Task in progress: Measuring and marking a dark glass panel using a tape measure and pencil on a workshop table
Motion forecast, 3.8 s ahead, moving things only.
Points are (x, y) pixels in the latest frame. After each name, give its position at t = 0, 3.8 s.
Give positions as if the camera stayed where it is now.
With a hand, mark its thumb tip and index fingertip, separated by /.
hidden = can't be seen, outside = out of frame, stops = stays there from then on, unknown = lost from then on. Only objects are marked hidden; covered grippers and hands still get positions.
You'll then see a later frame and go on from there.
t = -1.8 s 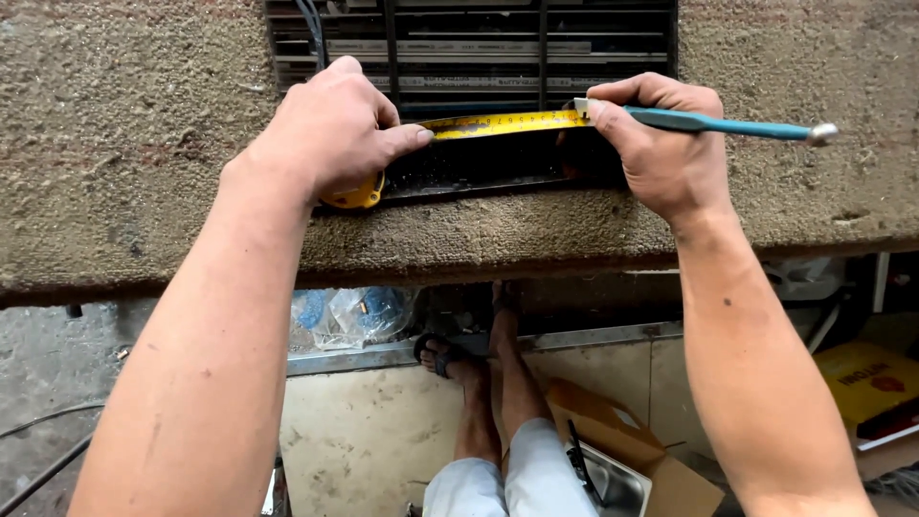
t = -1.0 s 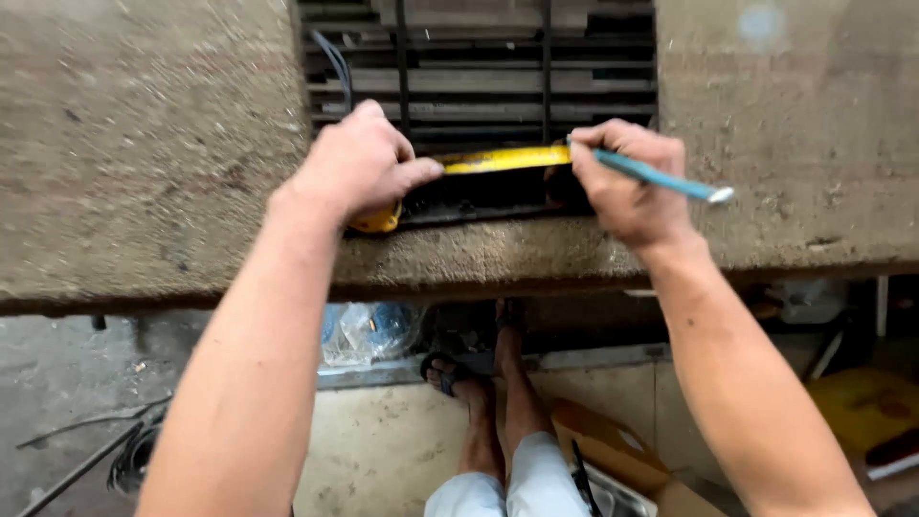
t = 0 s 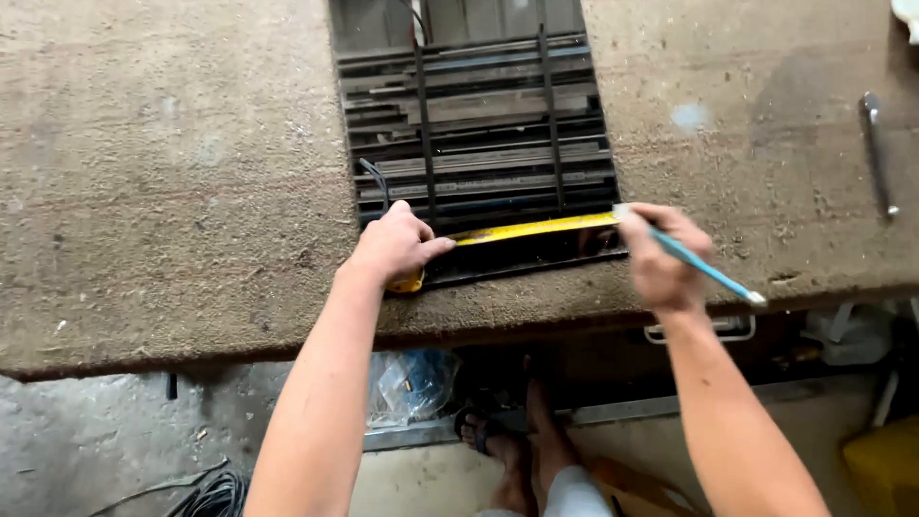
teal-handled glass cutter: (692, 258) (826, 152)
right hand: (626, 215)/(625, 208) outside

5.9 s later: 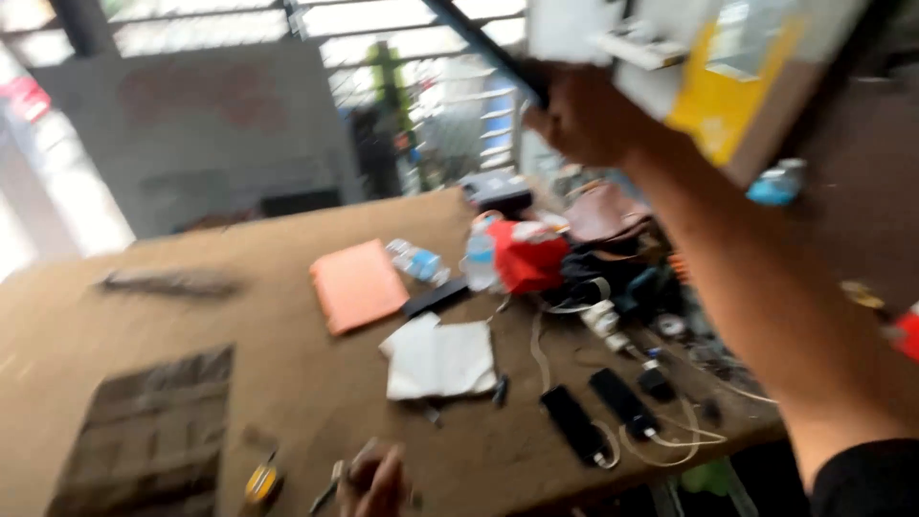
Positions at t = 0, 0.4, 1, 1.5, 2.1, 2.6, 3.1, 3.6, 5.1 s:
long blue straightedge: (495, 55) (318, 179) (59, 433) outside (145, 496) (159, 487) (145, 510) outside (157, 481)
silver metal glass cutter: (368, 465) outside outside outside outside outside outside outside outside
left hand: (400, 483)/(405, 482) (50, 473)/(62, 447) outside outside outside outside outside outside (158, 423)/(162, 416)
right hand: (527, 112)/(506, 67) (82, 207)/(114, 205) outside (235, 372)/(245, 370) outside outside outside outside outside

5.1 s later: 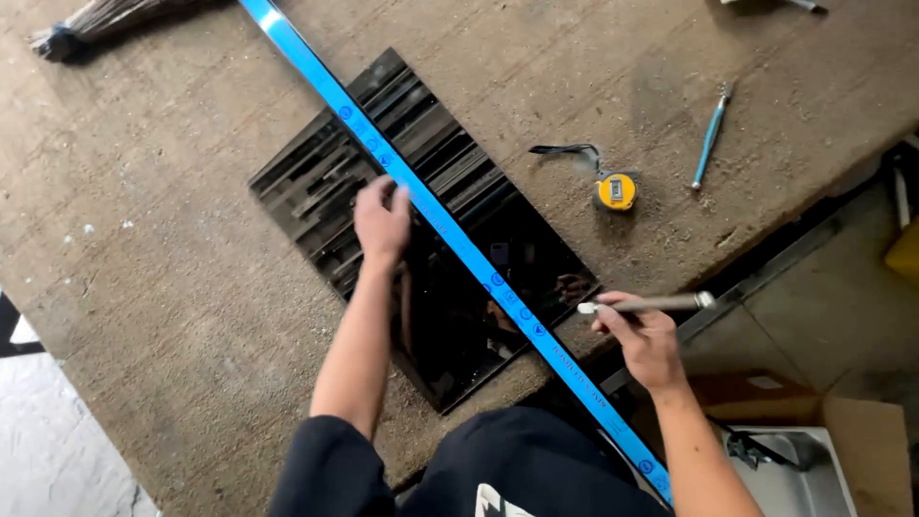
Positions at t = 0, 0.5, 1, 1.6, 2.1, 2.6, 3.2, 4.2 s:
long blue straightedge: (459, 244) (456, 232) (487, 263) (515, 279) (514, 280) (531, 294) (524, 292) (529, 304)
silver metal glass cutter: (649, 303) (634, 370) (630, 442) (632, 447) (638, 444) (672, 425) (642, 423) (638, 425)
dark glass panel: (421, 230) (435, 245) (468, 269) stops
left hand: (404, 189)/(394, 179) (348, 124)/(334, 129) (397, 163)/(370, 158) (486, 239)/(457, 210) (497, 243)/(448, 208) (495, 245)/(445, 211) stops
right hand: (599, 310)/(596, 300) (613, 354)/(621, 329) (604, 435)/(619, 413) (606, 432)/(625, 413) (609, 432)/(628, 409) (656, 393)/(661, 380) (615, 398)/(607, 393) (613, 399)/(608, 389)

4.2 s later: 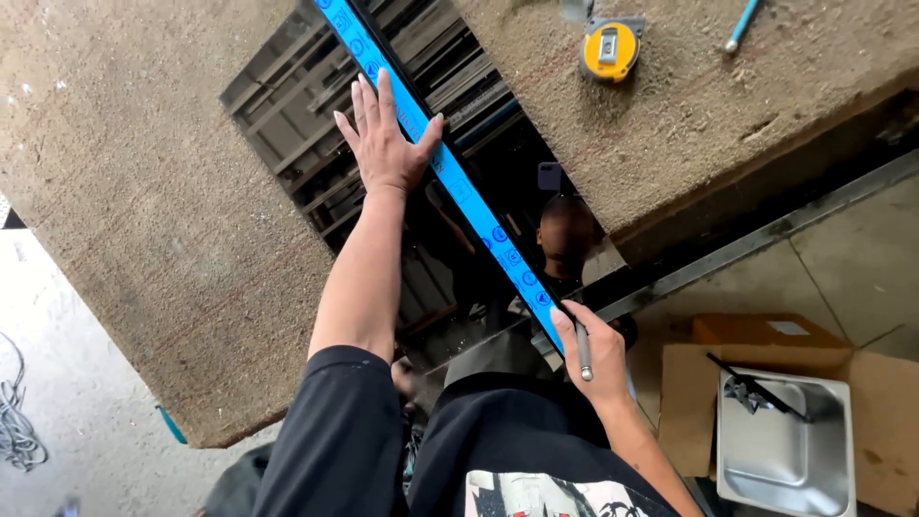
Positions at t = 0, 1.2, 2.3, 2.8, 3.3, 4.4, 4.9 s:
long blue straightedge: (462, 194) (447, 211) (454, 191) (459, 202) (463, 204) (463, 227) (457, 223)
silver metal glass cutter: (582, 348) (665, 249) (580, 373) (576, 374) (575, 377) (610, 363) (608, 356)
left hand: (440, 119)/(382, 72) (918, 296)/(908, 265) (457, 187)/(393, 83) (455, 195)/(392, 87) (456, 197)/(390, 92) (473, 210)/(399, 109) (473, 209)/(399, 108)
right hand: (556, 316)/(560, 306) (687, 236)/(664, 289) (546, 360)/(561, 341) (553, 353)/(562, 346) (553, 356)/(561, 347) (578, 344)/(581, 331) (572, 335)/(581, 326)

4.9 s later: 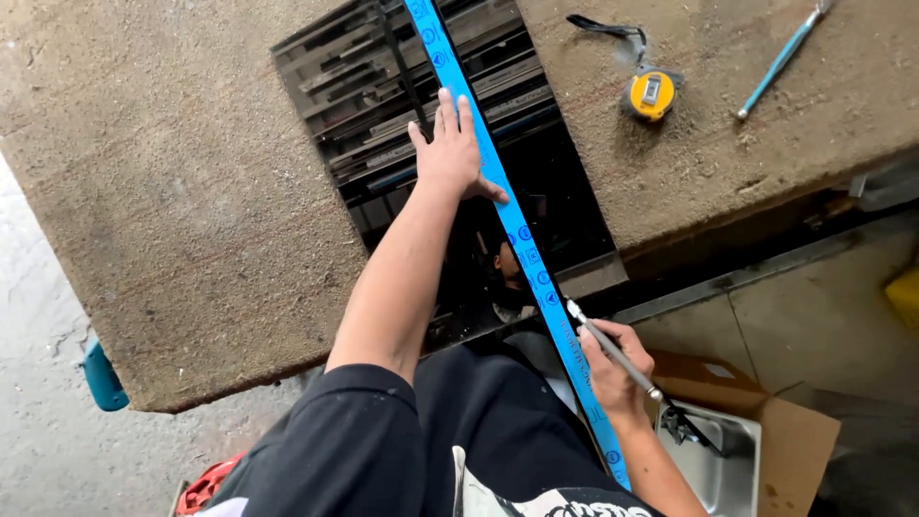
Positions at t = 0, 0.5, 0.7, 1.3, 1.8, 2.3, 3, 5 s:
long blue straightedge: (507, 208) (488, 181) (469, 130) (426, 59) (418, 50) (428, 61) (459, 124) outside
silver metal glass cutter: (615, 352) (550, 263) (498, 125) outside outside outside (521, 169) outside
left hand: (508, 203)/(459, 97) (508, 203)/(460, 99) (487, 154)/(460, 97) (499, 203)/(460, 97) (501, 201)/(459, 97) (502, 207)/(458, 92) (498, 199)/(457, 93) (812, 227)/(809, 188)
right hand: (585, 330)/(592, 323) (533, 240)/(539, 227) (474, 109)/(479, 95) outside outside outside (503, 165)/(492, 157) outside/(892, 197)

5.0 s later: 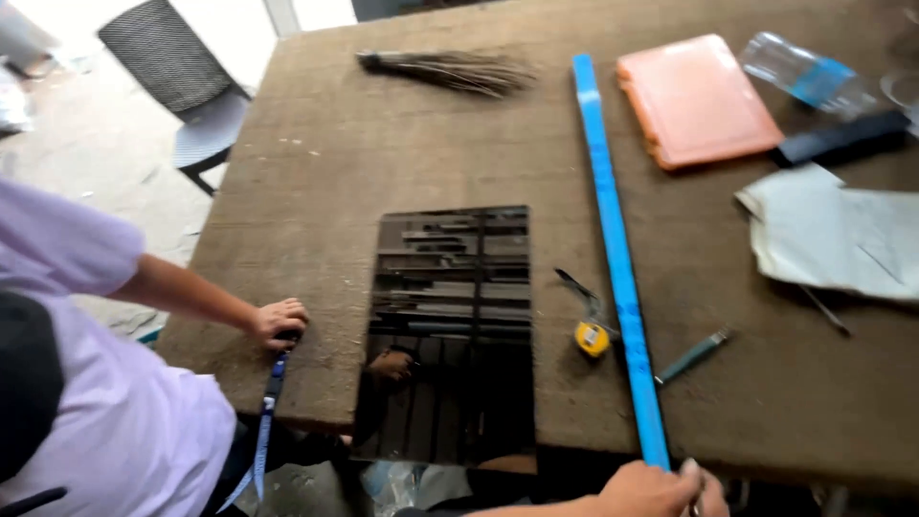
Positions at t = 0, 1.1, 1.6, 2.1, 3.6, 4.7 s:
teal-handled glass cutter: (694, 358) (694, 358) hidden hidden (528, 491) (538, 516)
long blue straightedge: (622, 280) (494, 481) stops
silver metal glass cutter: (692, 495) (825, 393) hidden hidden hidden hidden
dark glass panel: (449, 330) (449, 330) (449, 330) (461, 341) (435, 369) (435, 369)
left hand: (683, 497)/(691, 464) (502, 509)/(494, 490) outside/(460, 511) (382, 437)/(380, 432) (410, 426)/(383, 380) outside
right hand: (698, 472)/(684, 468) (735, 367)/(762, 360) unknown

